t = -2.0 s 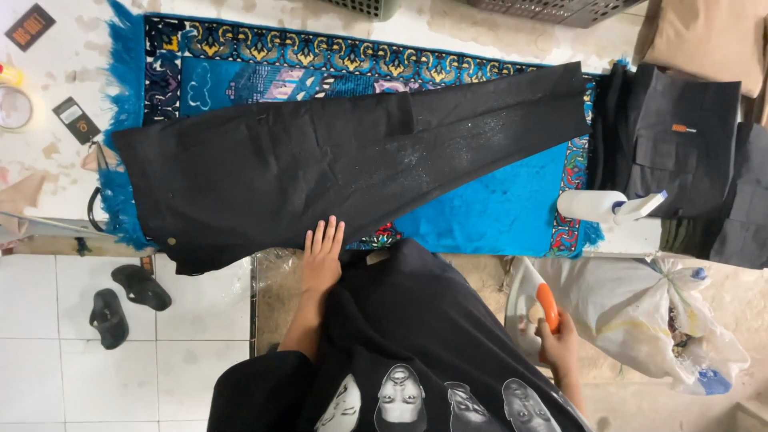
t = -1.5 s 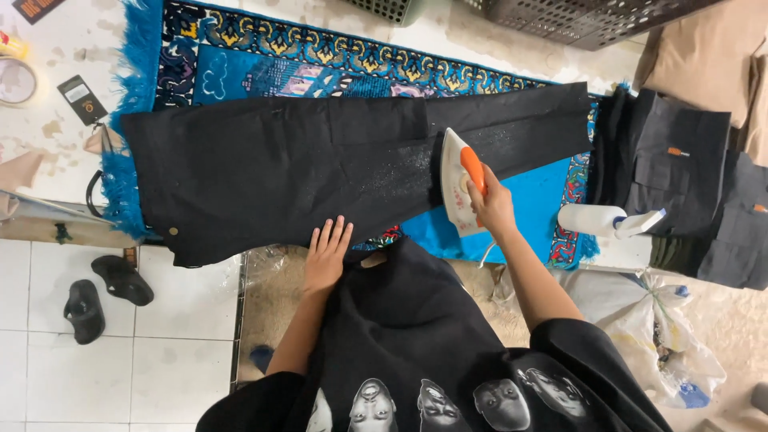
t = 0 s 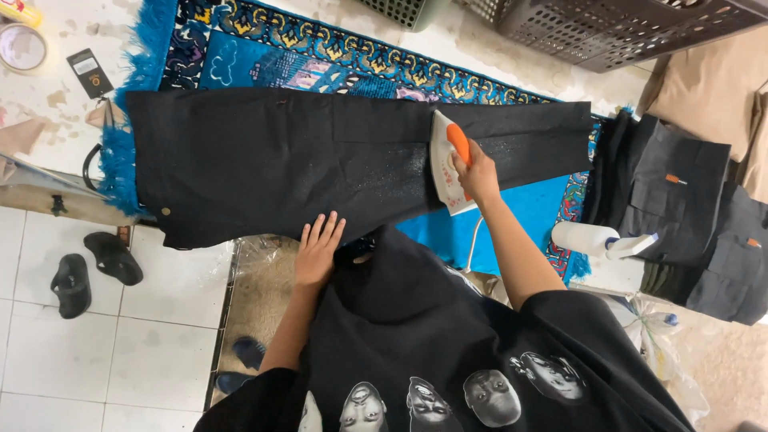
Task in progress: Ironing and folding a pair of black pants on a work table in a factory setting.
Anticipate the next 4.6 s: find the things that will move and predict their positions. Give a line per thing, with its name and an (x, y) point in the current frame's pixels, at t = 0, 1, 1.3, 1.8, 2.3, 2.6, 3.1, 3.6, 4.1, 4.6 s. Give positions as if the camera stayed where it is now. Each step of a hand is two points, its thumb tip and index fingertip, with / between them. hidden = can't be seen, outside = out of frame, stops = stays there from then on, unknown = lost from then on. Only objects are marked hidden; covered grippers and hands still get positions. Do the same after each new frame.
white iron with orange handle: (451, 161) (545, 171) (460, 193) (550, 166) (478, 171) (553, 145) (498, 162) (539, 162) (553, 127) (470, 126)
right hand: (449, 155)/(462, 142) (557, 157)/(564, 152) (463, 193)/(475, 179) (569, 147)/(580, 159) (494, 156)/(487, 165) (582, 131)/(575, 133) (510, 148)/(504, 155) (561, 145)/(552, 156) (578, 109)/(571, 117) (470, 118)/(473, 126)

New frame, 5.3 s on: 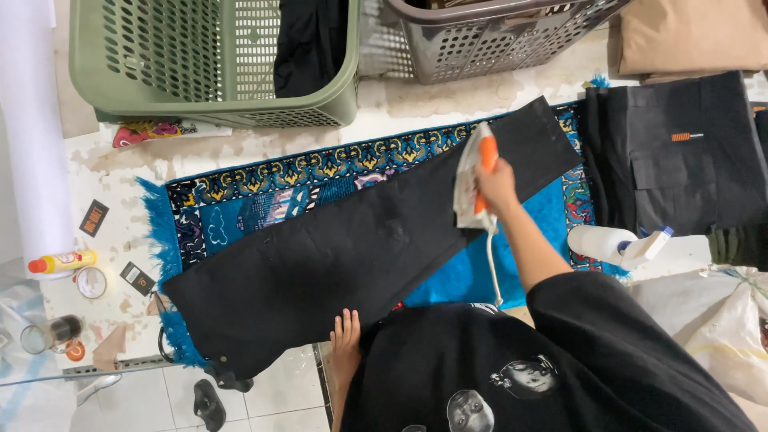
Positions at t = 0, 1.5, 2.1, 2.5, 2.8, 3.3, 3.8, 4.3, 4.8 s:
white iron with orange handle: (476, 176) (451, 242) (501, 199) (416, 240) (401, 262) (362, 299) (345, 284) (383, 253) (442, 259)
left hand: (355, 337)/(356, 311) (359, 340)/(354, 309) (364, 341)/(328, 320) (295, 328)/(269, 307) (264, 330)/(244, 309) (221, 321)/(195, 307) (224, 319)/(199, 304) stops
right hand: (478, 170)/(482, 169) (450, 246)/(449, 243) (499, 190)/(500, 188) (414, 237)/(420, 230) (398, 256)/(405, 250) (361, 300)/(368, 295) (341, 272)/(349, 270) (386, 243)/(390, 239) (448, 250)/(451, 251)

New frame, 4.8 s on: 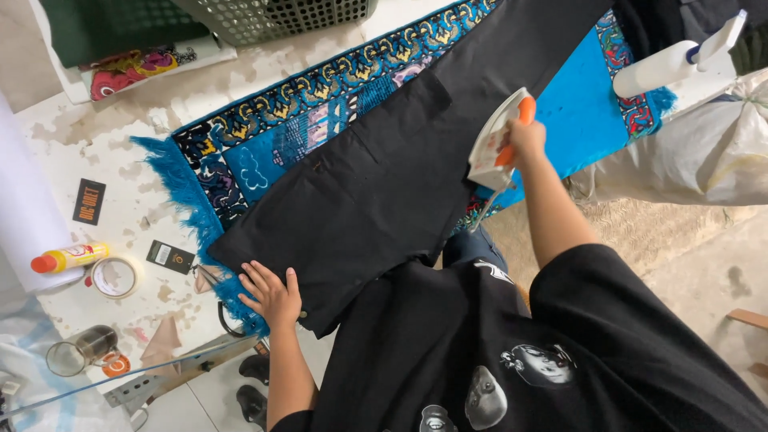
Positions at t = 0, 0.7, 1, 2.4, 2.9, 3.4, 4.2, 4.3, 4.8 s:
white iron with orange handle: (500, 142) (494, 156) (457, 213) (535, 41) (543, 45) (440, 186) (355, 210) (343, 201) (298, 257)
left hand: (289, 268)/(254, 262) (290, 269)/(255, 263) (290, 268)/(255, 263) (474, 335)/(451, 349) (445, 302)/(446, 318) (354, 311)/(345, 314) (279, 283)/(253, 275) (279, 283)/(253, 273) (291, 310)/(275, 309)
right hand: (507, 128)/(508, 131) (502, 145)/(505, 145) (456, 213)/(458, 213) (537, 35)/(537, 35) (544, 42)/(543, 44) (446, 197)/(450, 192) (358, 211)/(367, 203) (342, 207)/(351, 191) (306, 268)/(307, 245)

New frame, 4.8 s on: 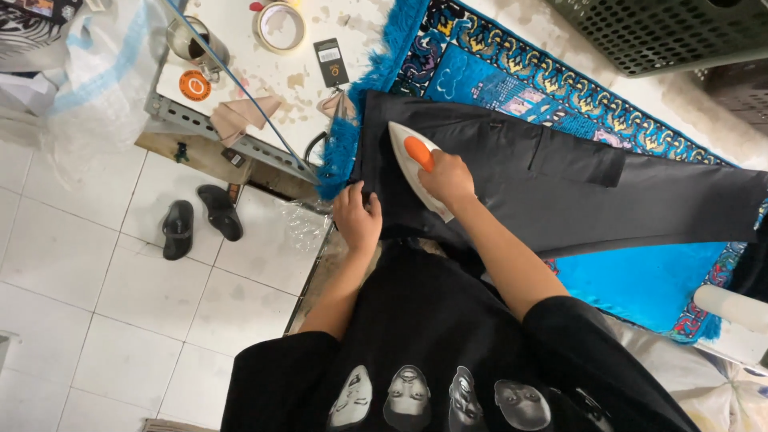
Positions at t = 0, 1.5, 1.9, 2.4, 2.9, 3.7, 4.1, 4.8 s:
white iron with orange handle: (420, 166) (450, 224) (507, 203) (511, 189) (494, 213) (514, 215) (511, 217) (503, 202)
left hand: (371, 194)/(361, 181) (372, 208)/(366, 205) (369, 209)/(363, 208) (369, 194)/(359, 196) stops
right hand: (421, 178)/(432, 164) (449, 240)/(454, 225) (513, 213)/(523, 199) (531, 203)/(523, 189) (506, 232)/(503, 216) (533, 226)/(541, 216) (535, 226)/(537, 214) (522, 211)/(519, 199)

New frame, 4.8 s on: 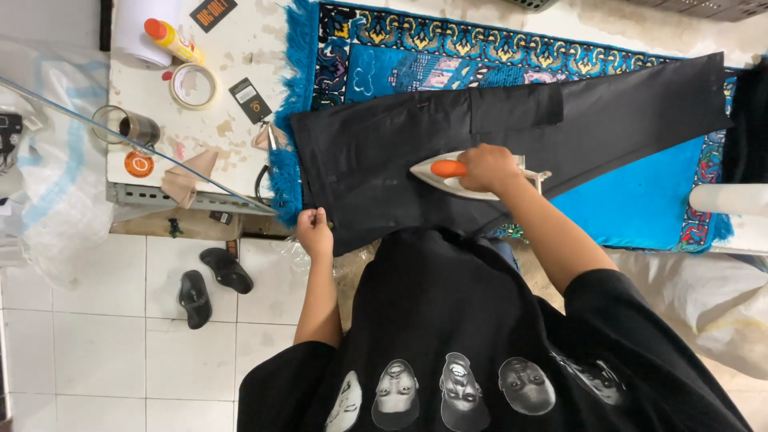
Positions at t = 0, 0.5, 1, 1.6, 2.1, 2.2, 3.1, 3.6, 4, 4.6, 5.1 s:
white iron with orange handle: (462, 174) (500, 199) (534, 220) (583, 241) (766, 282) outside outside stops
black cargo pants: (474, 149) (474, 149) (474, 149) (478, 154) (474, 153) (482, 149) (477, 157) (467, 161) (473, 164) (470, 185) (465, 189)
left hand: (320, 209)/(317, 212) (323, 210)/(320, 212) (319, 207)/(315, 210) (411, 226)/(392, 237) (461, 224)/(437, 236) (463, 224)/(443, 241) (457, 243)/(453, 250) (473, 242)/(464, 245) (463, 249)/(472, 254) (369, 248)/(387, 251) (347, 297)/(358, 286)
right hand: (467, 177)/(464, 167) (513, 210)/(511, 201) (541, 234)/(538, 224) (587, 254)/(586, 243) (756, 284)/(765, 289) outside (746, 257)/(762, 275) (502, 267)/(510, 243) (514, 281)/(517, 277) (566, 279)/(573, 302) (566, 229)/(570, 229)

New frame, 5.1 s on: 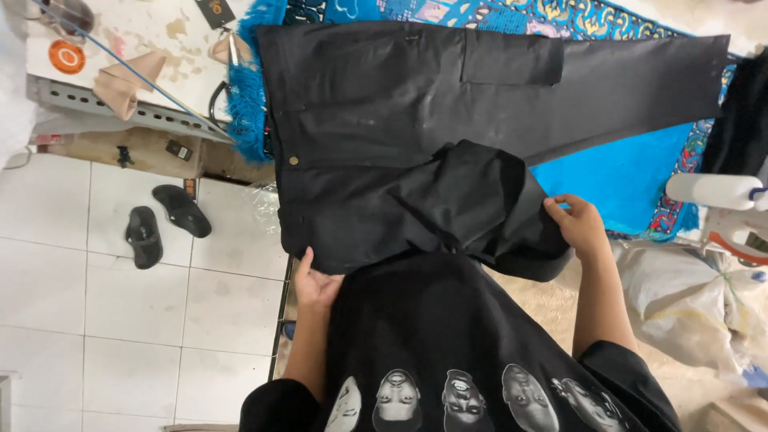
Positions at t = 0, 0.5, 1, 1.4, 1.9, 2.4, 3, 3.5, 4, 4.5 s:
black cargo pants: (450, 142) (469, 134) (450, 138) (459, 150) (505, 125) (500, 133) (492, 97) (485, 90) (483, 105) (497, 99)
left hand: (309, 241)/(323, 233) (314, 218)/(319, 201) (301, 217)/(290, 198) (295, 239)/(272, 229) (301, 189)/(272, 200) (305, 200)/(287, 205) (298, 38)/(259, 41) (323, 98)/(276, 99) (295, 121)/(269, 120) (430, 136)/(412, 102)
right hand: (547, 197)/(551, 198) (477, 236)/(493, 246) (515, 253)/(520, 244) (664, 295)/(659, 283) (659, 113)/(670, 89) (612, 201)/(600, 187) (633, 73)/(643, 55) (518, 155)/(522, 102) (541, 172)/(523, 155) (591, 165)/(613, 140)

